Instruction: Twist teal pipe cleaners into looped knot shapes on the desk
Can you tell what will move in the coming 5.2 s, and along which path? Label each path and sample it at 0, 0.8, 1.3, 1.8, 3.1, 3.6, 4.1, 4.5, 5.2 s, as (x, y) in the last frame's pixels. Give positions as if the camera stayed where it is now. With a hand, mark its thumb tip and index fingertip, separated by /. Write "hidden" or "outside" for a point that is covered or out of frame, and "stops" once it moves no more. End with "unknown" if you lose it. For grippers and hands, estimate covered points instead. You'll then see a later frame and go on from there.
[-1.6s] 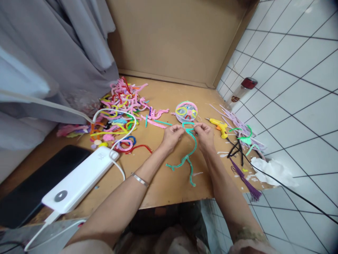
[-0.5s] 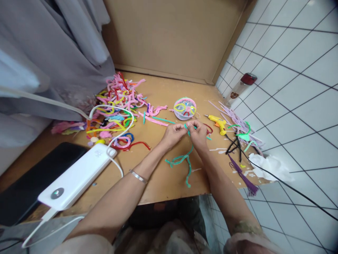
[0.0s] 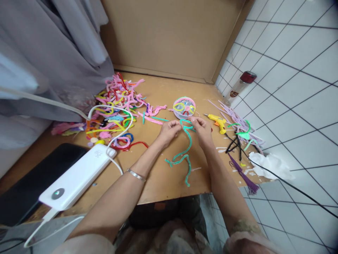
left hand: (183, 127)/(179, 130) (181, 123)/(179, 126) (175, 121)/(178, 121) (174, 119)/(175, 120) (188, 126)/(185, 129) (184, 124)/(183, 128) (183, 124)/(180, 127) stops
right hand: (191, 118)/(189, 123) (184, 121)/(187, 127) (188, 121)/(187, 124) (189, 124)/(188, 125) (193, 122)/(194, 121) (192, 121)/(192, 122) (191, 121)/(192, 123) (189, 121)/(189, 122) (181, 123)/(183, 127)

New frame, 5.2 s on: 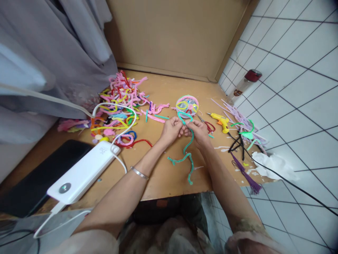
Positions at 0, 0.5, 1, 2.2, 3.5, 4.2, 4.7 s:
left hand: (183, 123)/(183, 126) (190, 122)/(185, 123) (190, 123)/(183, 125) (182, 115)/(177, 121) (190, 122)/(183, 128) (185, 118)/(182, 123) (181, 121)/(181, 124)
right hand: (184, 121)/(186, 126) (185, 120)/(190, 126) (183, 122)/(190, 128) (182, 126)/(178, 122) (186, 123)/(184, 123) (183, 120)/(189, 128) (183, 121)/(187, 128)

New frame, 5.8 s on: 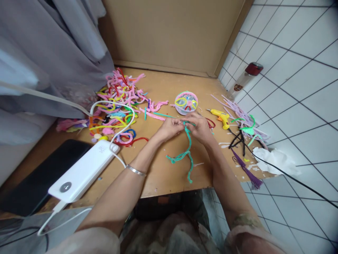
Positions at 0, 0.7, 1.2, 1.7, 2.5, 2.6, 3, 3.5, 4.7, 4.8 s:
long teal pipe cleaner: (187, 130) (188, 130) (189, 128) (188, 125) (187, 126) (188, 125) (177, 123) hidden (164, 126) (164, 125)
left hand: (184, 129)/(179, 131) (186, 128)/(182, 130) (184, 124)/(182, 126) (183, 122)/(182, 123) (185, 117)/(181, 120) (186, 117)/(181, 120) (180, 112)/(176, 117) unknown
right hand: (185, 123)/(178, 122) (187, 122)/(183, 120) (190, 119)/(186, 122) (192, 114)/(188, 115) (186, 117)/(187, 116) (188, 116)/(190, 115) (189, 117)/(189, 116) (203, 112)/(200, 115) (165, 136)/(168, 139) (167, 133)/(170, 138)

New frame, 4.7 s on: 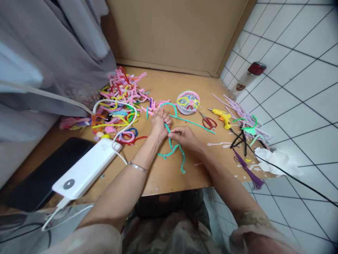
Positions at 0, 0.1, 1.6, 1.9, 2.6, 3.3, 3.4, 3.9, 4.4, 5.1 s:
long teal pipe cleaner: (166, 125) (166, 124) (185, 117) (185, 114) (183, 116) (185, 122) stops
left hand: (162, 99)/(163, 111) (161, 99)/(162, 111) (184, 115)/(184, 114) (183, 117)/(184, 117) (179, 119)/(181, 121) (180, 117)/(178, 117) (180, 117)/(179, 117) (181, 116)/(178, 117) (182, 116)/(178, 117) (185, 116)/(181, 119)
right hand: (167, 135)/(170, 138) (169, 132)/(172, 137) (195, 114)/(192, 116) (195, 114)/(193, 115) (195, 119)/(192, 119) (189, 116)/(196, 117) (189, 116)/(195, 117) (187, 117)/(194, 117) (188, 118)/(195, 118) (191, 117)/(197, 117)

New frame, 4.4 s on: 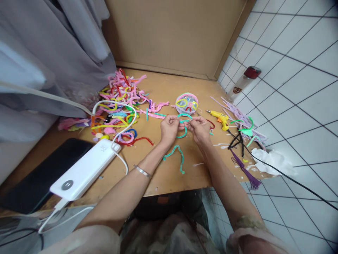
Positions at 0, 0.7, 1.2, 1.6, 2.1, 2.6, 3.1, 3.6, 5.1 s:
right hand: (186, 119)/(193, 119) (190, 118)/(196, 119) (187, 119)/(193, 120) (186, 119)/(193, 120) (186, 119)/(189, 116) (188, 119)/(185, 118) (188, 119)/(187, 117) (187, 117)/(188, 115) (180, 119)/(185, 122)

